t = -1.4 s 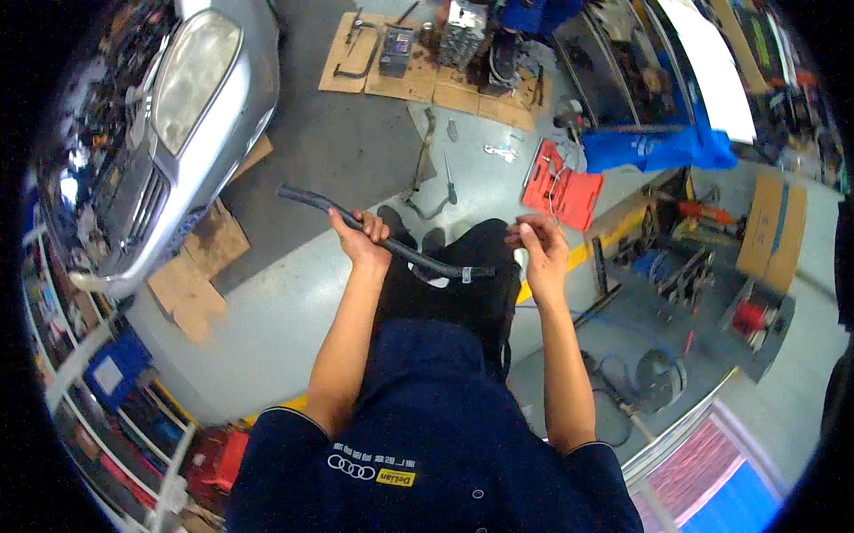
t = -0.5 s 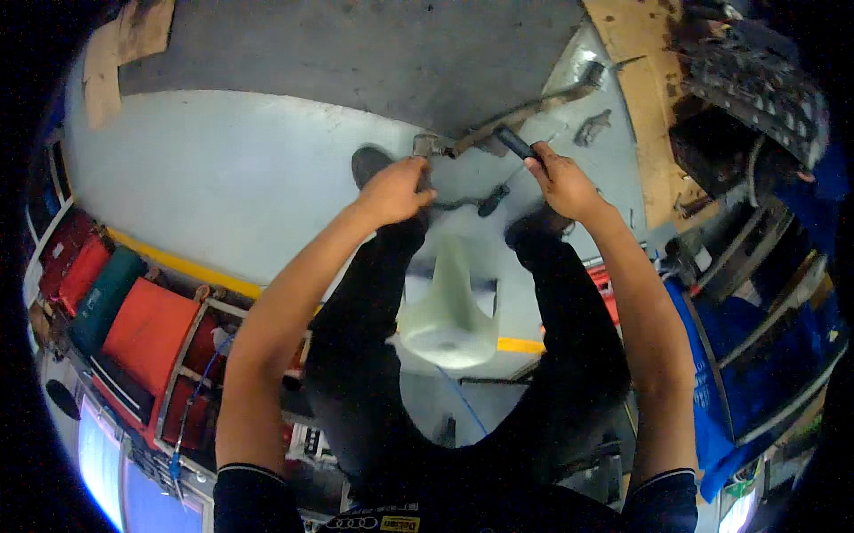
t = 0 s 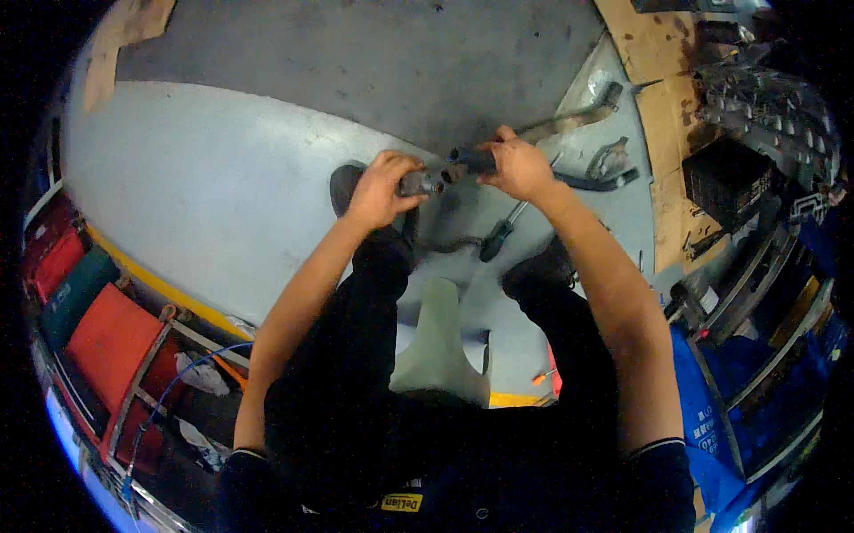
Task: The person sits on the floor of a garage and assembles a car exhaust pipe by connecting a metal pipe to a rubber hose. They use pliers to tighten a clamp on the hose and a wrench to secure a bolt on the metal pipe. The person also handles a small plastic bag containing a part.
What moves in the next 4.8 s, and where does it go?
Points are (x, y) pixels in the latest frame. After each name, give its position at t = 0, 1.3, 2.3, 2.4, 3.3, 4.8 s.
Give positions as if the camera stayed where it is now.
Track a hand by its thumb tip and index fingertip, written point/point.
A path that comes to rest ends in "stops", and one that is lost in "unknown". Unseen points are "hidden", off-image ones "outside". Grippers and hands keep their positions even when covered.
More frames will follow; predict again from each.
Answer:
black rubber hose: (550, 176) (534, 178) (533, 178) (533, 177) (525, 183) (477, 125)
dirty brown hose: (547, 129) (536, 154) (531, 153) (531, 153) (528, 151) (544, 142)
curved metal pipe with block fitting: (411, 224) (420, 246) stops
left hand: (423, 199)/(419, 166) (432, 199)/(411, 176) (439, 191)/(416, 165) (440, 191)/(418, 165) (443, 196)/(422, 174) (437, 188)/(427, 169)
right hand: (483, 179)/(484, 147) (464, 179)/(474, 150) (462, 178)/(477, 151) (461, 177)/(476, 149) (453, 185)/(455, 158) (474, 142)/(477, 115)

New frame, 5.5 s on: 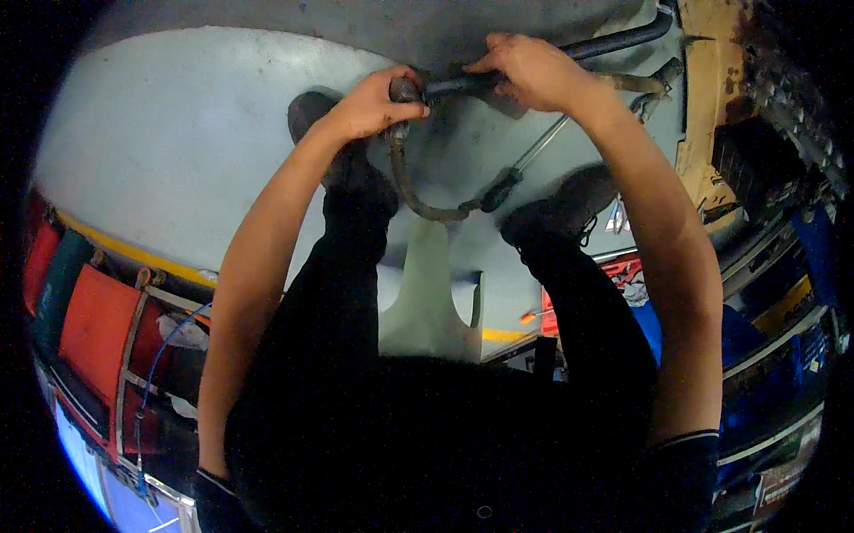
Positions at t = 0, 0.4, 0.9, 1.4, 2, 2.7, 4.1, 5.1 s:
black rubber hose: (560, 55) (551, 51) (553, 54) (553, 55) (558, 62) (575, 87) (549, 38) (549, 38)
curved metal pipe with block fitting: (400, 180) (398, 178) (397, 178) (398, 178) (379, 185) (364, 220) (373, 165) (416, 159)
left hand: (427, 113)/(419, 87) (423, 113)/(414, 85) (422, 111)/(413, 87) (421, 111)/(416, 83) (389, 116)/(386, 86) (396, 130)/(397, 91) (390, 106)/(384, 56) (376, 106)/(375, 69)
right hand: (504, 87)/(468, 65) (494, 86)/(469, 67) (494, 87)/(470, 67) (495, 85)/(470, 66) (494, 86)/(472, 64) (508, 107)/(488, 76) (575, 93)/(587, 77) (614, 213)/(627, 200)

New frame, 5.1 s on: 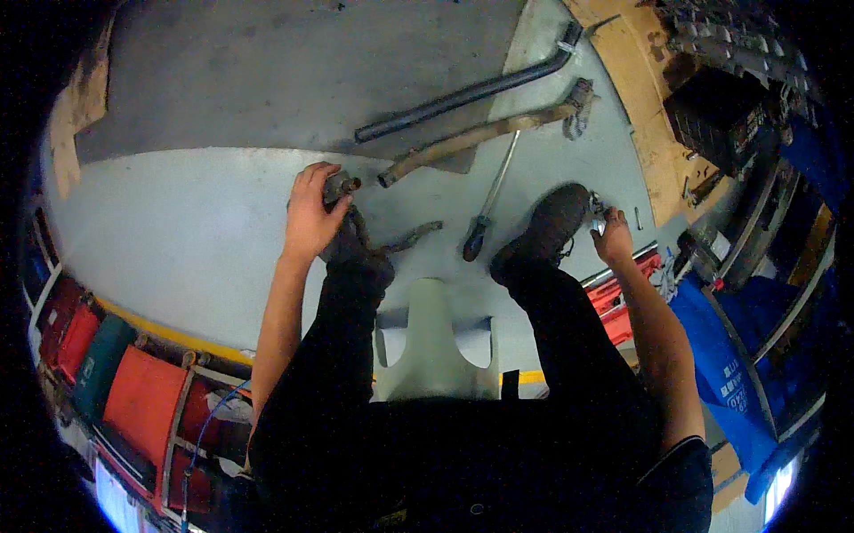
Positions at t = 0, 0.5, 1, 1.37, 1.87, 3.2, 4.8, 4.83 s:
dirty brown hose: (483, 132) (483, 132) (483, 132) (483, 132) (483, 132) (483, 132) (515, 135) (516, 150)
curved metal pipe with block fitting: (363, 237) (350, 228) hidden hidden hidden (376, 191) stops
green-handled pliers: hidden hidden hidden hidden hidden hidden (581, 263) (597, 281)
left hand: (345, 199)/(336, 170) (345, 177)/(337, 152) (236, 325)/(238, 314) (266, 416)/(258, 405) (230, 516)/(224, 512) unknown
right hand: (598, 228)/(607, 211) (601, 250)/(611, 238) (536, 282)/(544, 273) (484, 140)/(494, 119) (290, 229)/(305, 203) outside/(714, 509) (634, 269)/(647, 180) (646, 293)/(664, 202)

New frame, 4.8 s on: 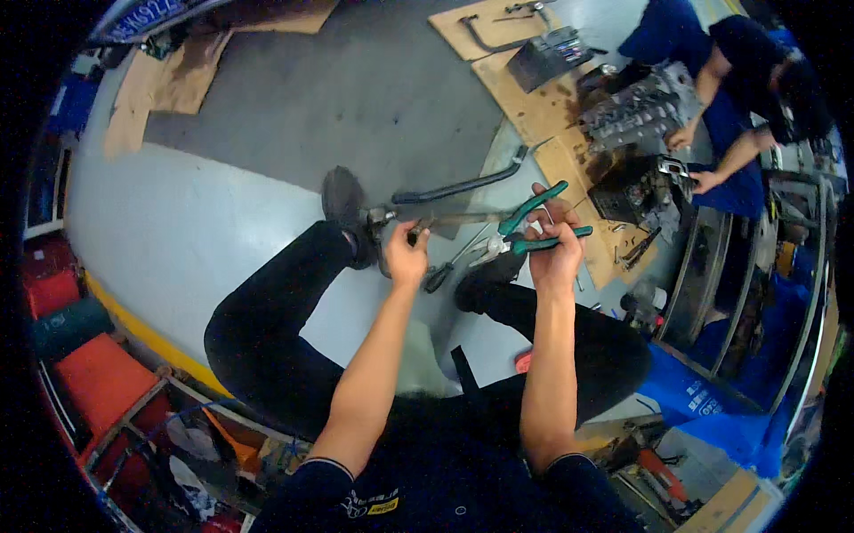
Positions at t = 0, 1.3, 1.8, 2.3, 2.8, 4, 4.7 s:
dirty brown hose: (483, 217) (411, 219) (424, 187) (382, 293) (432, 311) (475, 363) (471, 347)
green-handled pliers: (520, 235) (506, 404) (495, 348) (509, 401) (561, 495) (555, 475) (543, 419)
metal spring hose clamp: hidden hidden hidden hidden (389, 390) (447, 476) (417, 416)
left hand: (423, 233)/(411, 227) (520, 334)/(488, 316) (510, 244)/(472, 271) (500, 295)/(461, 310) (343, 377)/(362, 366) (388, 424)/(420, 390) (437, 383)/(423, 331)
right hand: (546, 230)/(546, 191) (535, 410)/(520, 401) (498, 375)/(499, 375) (543, 419)/(542, 285) (619, 522)/(711, 371) (652, 473)/(700, 398) (666, 393)/(654, 389)

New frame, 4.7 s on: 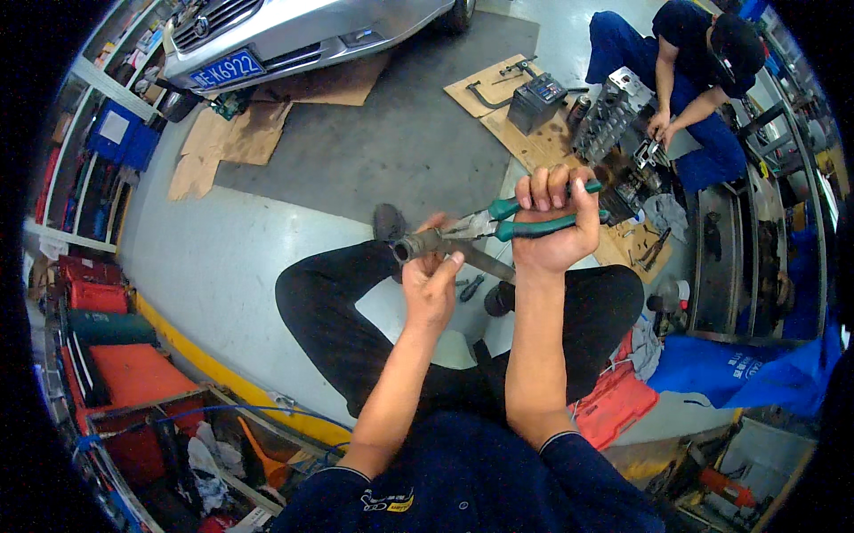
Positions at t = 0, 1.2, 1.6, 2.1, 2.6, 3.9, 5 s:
black rubber hose: (519, 207) (519, 207) (459, 166) (449, 159) (461, 278) (475, 255) (433, 193)
dirty brown hose: (480, 260) (477, 311) (481, 323) stops
green-handled pliers: (504, 220) (508, 173) (512, 180) (529, 171) (551, 219) (496, 223) (445, 200)
metal spring hose clamp: (430, 241) (456, 172) (468, 186) (464, 169) (479, 207) (436, 236) (421, 206)
left hand: (447, 244)/(440, 217) (478, 271)/(468, 258) (449, 224)/(446, 232) (486, 191)/(475, 193) (489, 224)/(473, 213) (409, 215)/(443, 213) (421, 193)/(420, 202)
right hand: (581, 184)/(575, 190) (553, 148)/(556, 149) (545, 149)/(547, 153) (589, 153)/(584, 156) (608, 215)/(599, 223) (562, 200)/(545, 176) (471, 182)/(482, 175)

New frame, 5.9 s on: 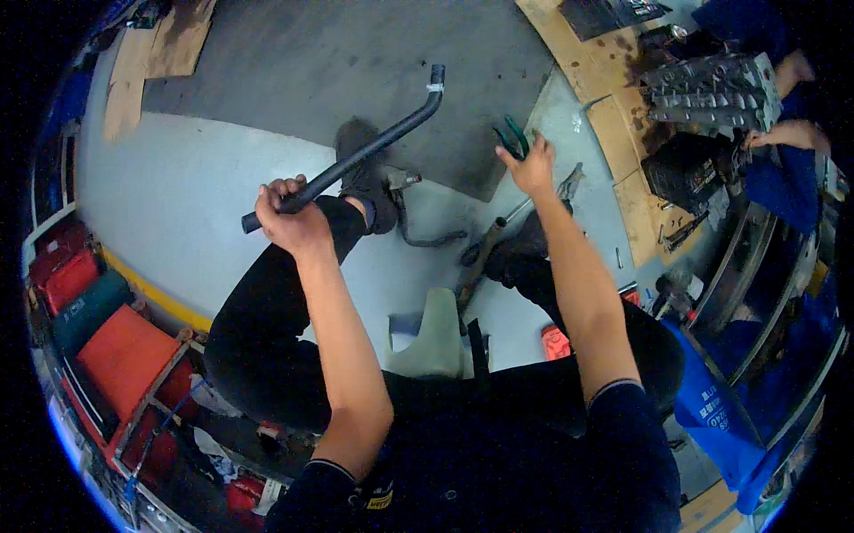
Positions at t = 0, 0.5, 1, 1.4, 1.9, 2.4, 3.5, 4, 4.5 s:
black rubber hose: (360, 155) (416, 84) (407, 81) stops
dirty brown hose: (475, 266) (474, 280) (557, 117) (523, 174) (508, 172) (516, 162) (516, 159) (487, 162) (484, 146)
curved metal pipe with block fitting: (402, 224) (402, 224) (402, 224) (407, 228) (408, 227) (407, 245) (401, 248) (400, 234) (401, 231)
metal spring hose clamp: (379, 133) (371, 112) (366, 106) stops
left hand: (259, 190)/(275, 207) (362, 104)/(367, 107) (324, 114)/(321, 111) (397, 193)/(383, 155) (415, 194)/(406, 171) (413, 195)/(403, 163) (419, 199)/(407, 164) (412, 184)/(404, 167) (398, 174)/(398, 168)
right hand: (503, 148)/(534, 140) (484, 230)/(506, 225) (508, 57)/(533, 24) (509, 180)/(516, 163) (477, 184)/(486, 172) (462, 178)/(474, 160) (444, 189)/(449, 167) (426, 186)/(426, 169) (439, 166)/(430, 153)

